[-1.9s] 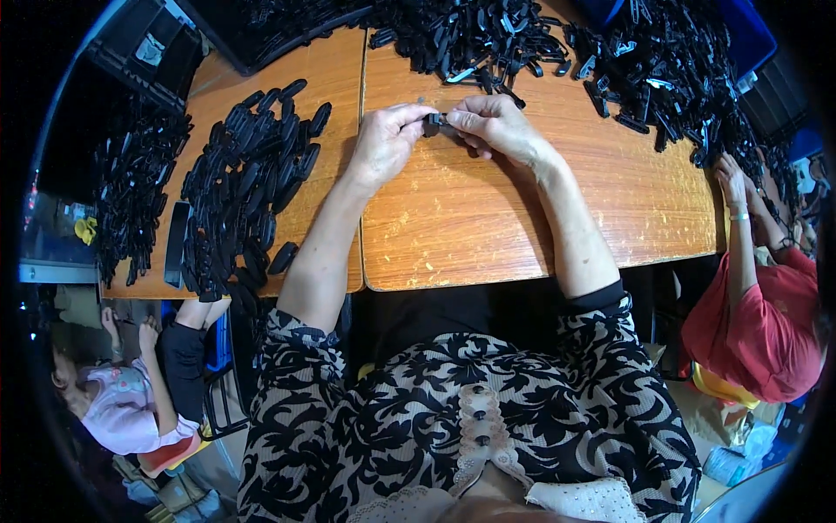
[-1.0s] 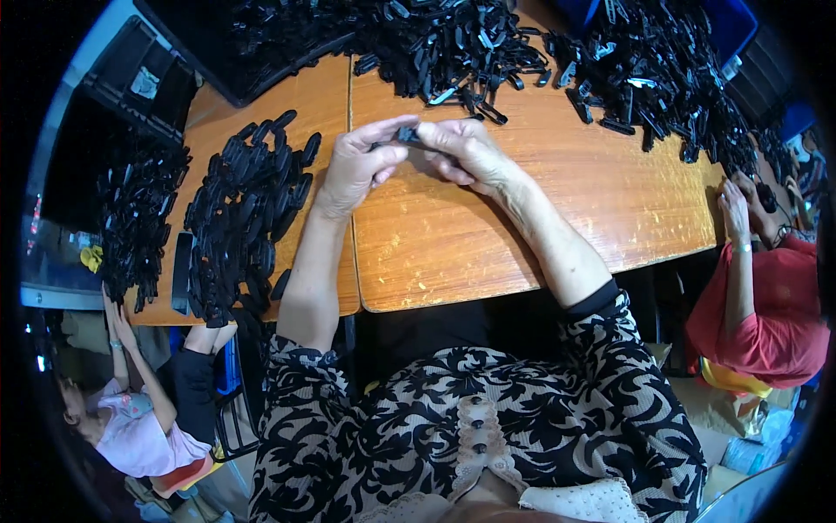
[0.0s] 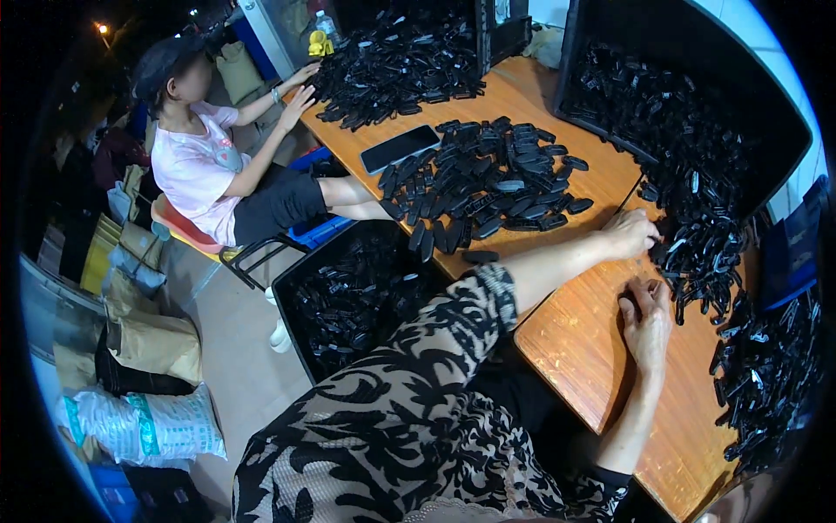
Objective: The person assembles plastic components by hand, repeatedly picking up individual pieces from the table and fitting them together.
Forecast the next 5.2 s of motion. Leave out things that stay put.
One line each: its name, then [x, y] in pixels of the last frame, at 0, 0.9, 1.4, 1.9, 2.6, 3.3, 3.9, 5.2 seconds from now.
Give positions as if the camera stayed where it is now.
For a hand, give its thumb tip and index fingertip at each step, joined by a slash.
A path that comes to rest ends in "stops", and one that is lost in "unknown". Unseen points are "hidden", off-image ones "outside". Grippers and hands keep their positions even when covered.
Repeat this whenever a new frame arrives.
black plastic clip: hidden [630, 269] [630, 282] [629, 284] [629, 274] [599, 244] stops
left hand: [649, 246]/[655, 235] [617, 270]/[625, 265] [613, 279]/[620, 278] [614, 278]/[626, 280] [604, 277]/[618, 269] [645, 295]/[647, 275] [629, 285]/[632, 270] [628, 280]/[643, 268]
right hand: [631, 303]/[637, 282] [631, 283]/[625, 289] [634, 283]/[625, 293] [623, 282]/[622, 299] [652, 275]/[653, 282] [666, 291]/[668, 295] [655, 278]/[646, 290] [646, 281]/[631, 291]

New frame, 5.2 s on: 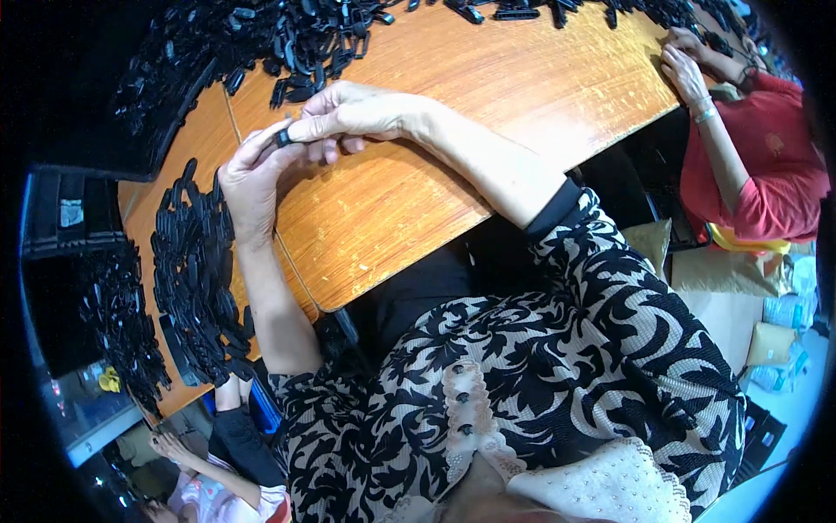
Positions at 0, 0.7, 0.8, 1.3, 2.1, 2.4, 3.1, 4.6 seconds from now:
black plastic clip: hidden hidden hidden [286, 139] [304, 137] [312, 139] [297, 143] hidden
black plastic clip: hidden hidden [278, 121] [278, 121] [278, 121] [278, 121] [278, 121] [297, 147]
left hand: [297, 146]/[289, 121] [258, 88]/[252, 88] [278, 85]/[263, 82] [299, 144]/[292, 135] [322, 146]/[310, 127] [323, 148]/[311, 127] [312, 152]/[305, 130] [291, 151]/[293, 132]
right hand: [287, 135]/[308, 146] [344, 98]/[326, 79] [340, 102]/[322, 90] [351, 87]/[337, 86] [307, 126]/[320, 134] [311, 132]/[332, 135] [301, 142]/[312, 154] [297, 129]/[311, 139]

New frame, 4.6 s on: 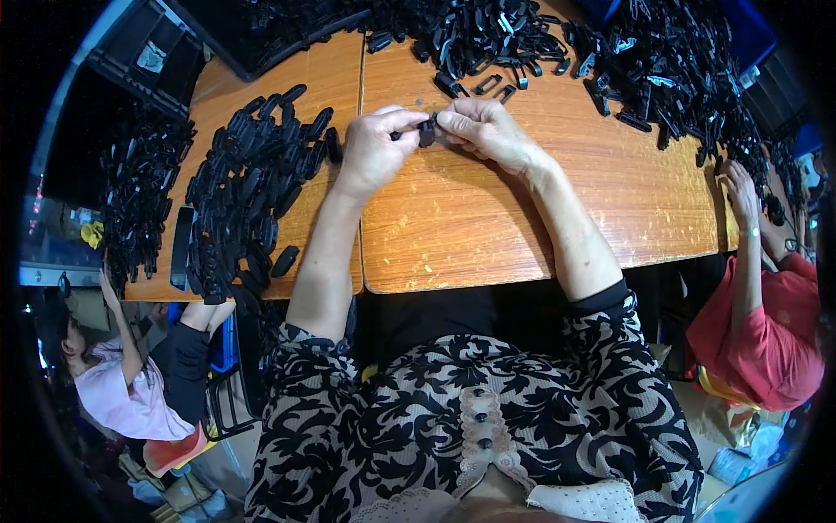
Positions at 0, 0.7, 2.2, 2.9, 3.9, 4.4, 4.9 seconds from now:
black plastic clip: hidden hidden [428, 105] [432, 117] [439, 124] [441, 127] [432, 109]
black plastic clip lever: hidden hidden [468, 103] [462, 107] [454, 128] hidden hidden
left hand: [413, 131]/[423, 116] [425, 133]/[438, 125] [425, 106]/[413, 97] [436, 132]/[439, 111] [441, 139]/[447, 117] [444, 141]/[449, 119] [440, 119]/[453, 102]
right hand: [435, 117]/[440, 133] [436, 132]/[448, 149] [488, 100]/[501, 98] [466, 116]/[444, 103] [447, 114]/[452, 126] [444, 118]/[454, 133] [445, 104]/[464, 130]

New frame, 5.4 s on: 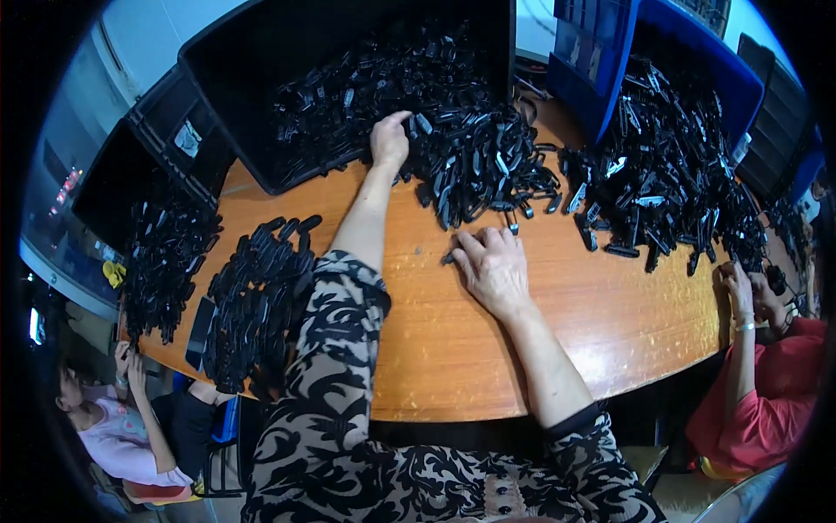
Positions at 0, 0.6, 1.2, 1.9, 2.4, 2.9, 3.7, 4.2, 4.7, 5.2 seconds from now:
black plastic clip: hidden hidden hidden [432, 264] [432, 271] [425, 273] [433, 278] [423, 286] [362, 264] hidden
left hand: [395, 125]/[405, 112] [416, 181]/[431, 169] [400, 255]/[386, 242] [434, 270]/[411, 257] [424, 276]/[432, 260] [431, 284]/[429, 260] [439, 291]/[438, 269] [437, 301]/[441, 283] [358, 217]/[364, 234] [400, 247]/[389, 237]
right hand: [460, 252]/[464, 237] [446, 266]/[468, 255] [441, 259]/[446, 255] [450, 279]/[464, 275] [440, 284]/[454, 283] [452, 258]/[457, 271] [439, 274]/[456, 285] [430, 286]/[441, 302] [464, 255]/[468, 246] [445, 278]/[457, 272]

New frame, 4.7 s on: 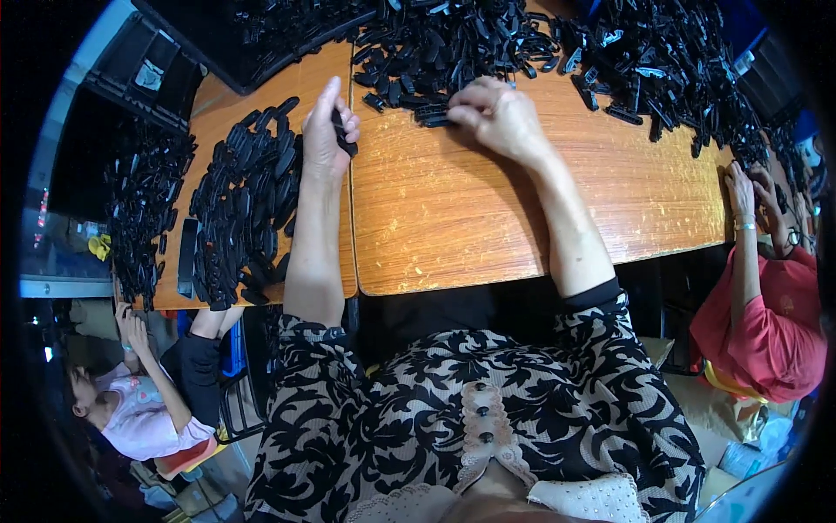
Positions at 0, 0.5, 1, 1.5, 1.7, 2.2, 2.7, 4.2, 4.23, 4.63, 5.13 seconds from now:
black plastic clip: hidden [370, 110] [402, 136] [408, 142] [408, 143] [405, 145] [398, 135] hidden hidden hidden hidden
black plastic clip: hidden hidden hidden hidden hidden hidden hidden [380, 136] [378, 136] [403, 138] [411, 138]
left hand: [333, 85]/[341, 102] [382, 113]/[369, 106] [423, 148]/[409, 121] [433, 158]/[417, 139] [433, 159]/[418, 142] [421, 163]/[420, 140] [393, 147]/[394, 128] [385, 145]/[389, 128] [381, 143]/[386, 125] [411, 150]/[395, 138] [418, 158]/[400, 142]
right hand: [455, 110]/[458, 102] [436, 136]/[448, 129] [425, 122]/[428, 138] [424, 134]/[425, 150] [424, 136]/[431, 154] [417, 143]/[433, 152] [427, 105]/[440, 115] [437, 111]/[440, 104] [436, 111]/[439, 106] [414, 128]/[418, 142] [415, 130]/[417, 146]

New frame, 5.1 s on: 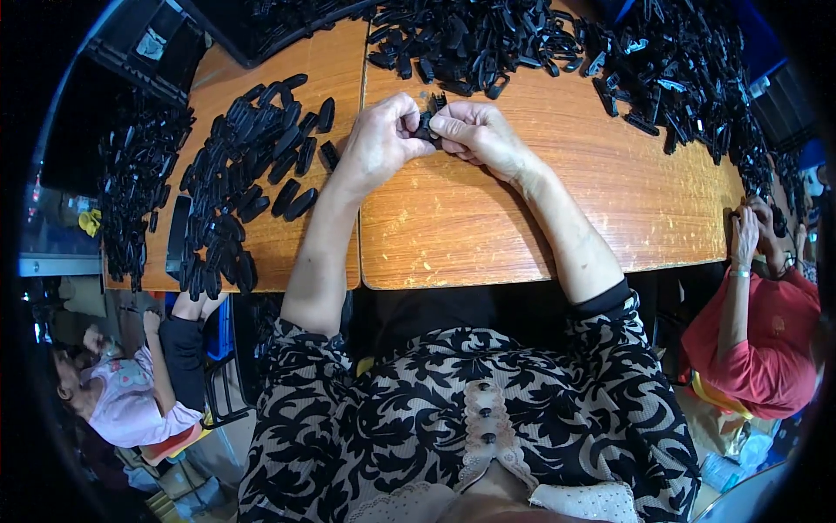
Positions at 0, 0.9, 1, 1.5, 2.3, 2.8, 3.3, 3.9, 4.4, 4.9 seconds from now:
black plastic clip: [426, 127] [395, 129] [398, 127] [356, 117] hidden hidden hidden hidden hidden hidden
left hand: [431, 148]/[414, 129] [415, 142]/[413, 125] [412, 139]/[410, 119] [364, 85]/[375, 73] [412, 144]/[413, 127] [426, 138]/[430, 117] [429, 146]/[437, 123] [446, 143]/[443, 123] [445, 133]/[443, 115] [443, 140]/[443, 123]
right hand: [432, 119]/[432, 135] [412, 129]/[416, 147] [409, 126]/[418, 151] [493, 88]/[499, 57] [499, 81]/[505, 87] [495, 104]/[495, 96] [518, 99]/[498, 73] [521, 110]/[501, 96] [449, 116]/[457, 133] [448, 121]/[456, 145]

